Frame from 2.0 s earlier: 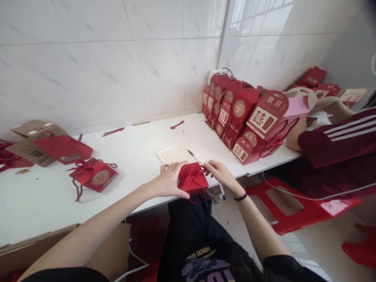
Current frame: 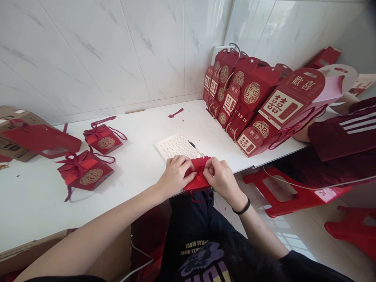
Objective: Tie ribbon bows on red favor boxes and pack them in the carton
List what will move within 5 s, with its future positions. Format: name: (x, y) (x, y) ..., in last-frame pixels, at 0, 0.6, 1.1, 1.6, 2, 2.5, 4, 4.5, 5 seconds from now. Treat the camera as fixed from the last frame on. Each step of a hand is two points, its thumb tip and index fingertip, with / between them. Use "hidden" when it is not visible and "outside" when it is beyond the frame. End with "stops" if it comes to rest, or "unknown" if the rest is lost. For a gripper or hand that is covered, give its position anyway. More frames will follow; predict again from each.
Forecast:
left hand: (194, 172)/(192, 172) (194, 173)/(192, 172) (194, 172)/(193, 172) (193, 172)/(194, 172) (195, 173)/(193, 174) (194, 173)/(194, 173) (181, 168)/(178, 169) (189, 172)/(186, 173) (188, 172)/(190, 167)
right hand: (208, 168)/(207, 169) (207, 168)/(211, 170) (210, 170)/(208, 168) (215, 160)/(210, 163) (208, 178)/(217, 188) (210, 184)/(220, 195) (207, 169)/(212, 179) (211, 170)/(213, 175) (210, 171)/(213, 176)

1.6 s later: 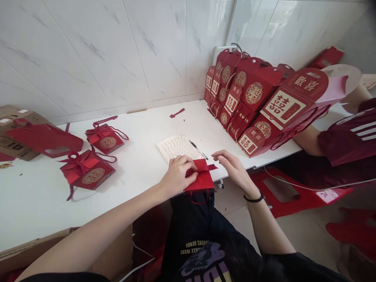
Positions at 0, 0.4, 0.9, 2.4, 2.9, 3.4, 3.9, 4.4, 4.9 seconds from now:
left hand: (195, 173)/(196, 173) (196, 173)/(194, 174) (195, 173)/(195, 173) (182, 168)/(180, 169) (191, 172)/(187, 174) (190, 173)/(191, 167) (188, 166)/(188, 167) (189, 166)/(187, 167) (190, 170)/(188, 168)
right hand: (216, 160)/(212, 163) (210, 179)/(218, 188) (211, 184)/(222, 195) (208, 170)/(213, 179) (212, 170)/(214, 175) (212, 171)/(214, 177) (212, 170)/(214, 176) (212, 170)/(214, 176) (215, 167)/(215, 167)

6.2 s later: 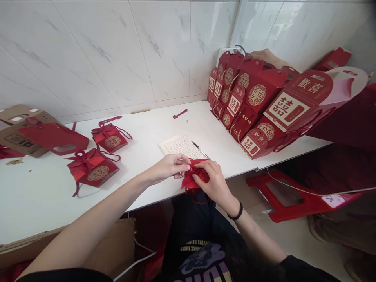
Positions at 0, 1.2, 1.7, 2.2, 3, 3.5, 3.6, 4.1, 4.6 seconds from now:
left hand: (192, 168)/(190, 166) (188, 174)/(187, 171) (187, 167)/(188, 169) (186, 168)/(189, 165) (197, 173)/(196, 174) stops
right hand: (195, 174)/(194, 168) (195, 173)/(195, 169) (195, 172)/(195, 169) (191, 188)/(185, 190) (188, 196)/(183, 198) (196, 191)/(192, 188) (208, 175)/(203, 170) (206, 162)/(211, 170) (212, 174)/(217, 183)

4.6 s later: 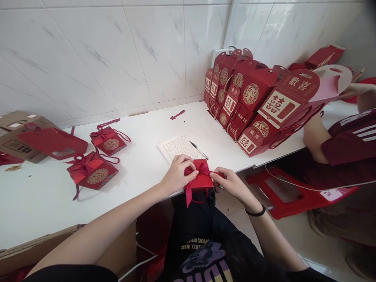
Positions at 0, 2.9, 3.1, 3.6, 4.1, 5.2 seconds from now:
left hand: (197, 172)/(195, 173) (188, 174)/(184, 174) (188, 169)/(185, 173) (186, 163)/(187, 164) (197, 174)/(195, 173) (199, 171)/(196, 174)

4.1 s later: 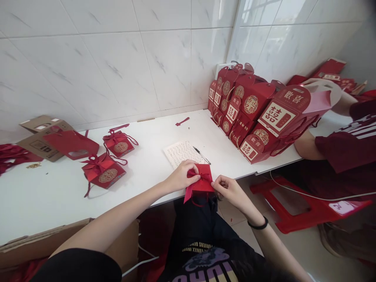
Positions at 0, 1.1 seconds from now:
right hand: (211, 182)/(217, 189) (217, 177)/(222, 190)

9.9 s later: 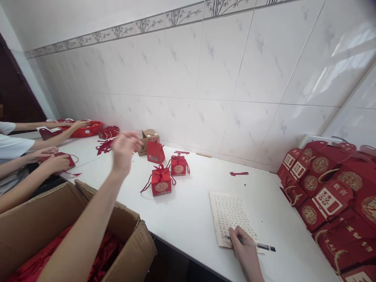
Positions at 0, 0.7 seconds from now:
black and clear pen: (251, 243) (257, 250)
red favor box with ribbon bow: (162, 182) (179, 199)
left hand: (141, 139)/(143, 137) (179, 186)/(175, 186)
right hand: (229, 227)/(237, 245) (234, 224)/(232, 233)

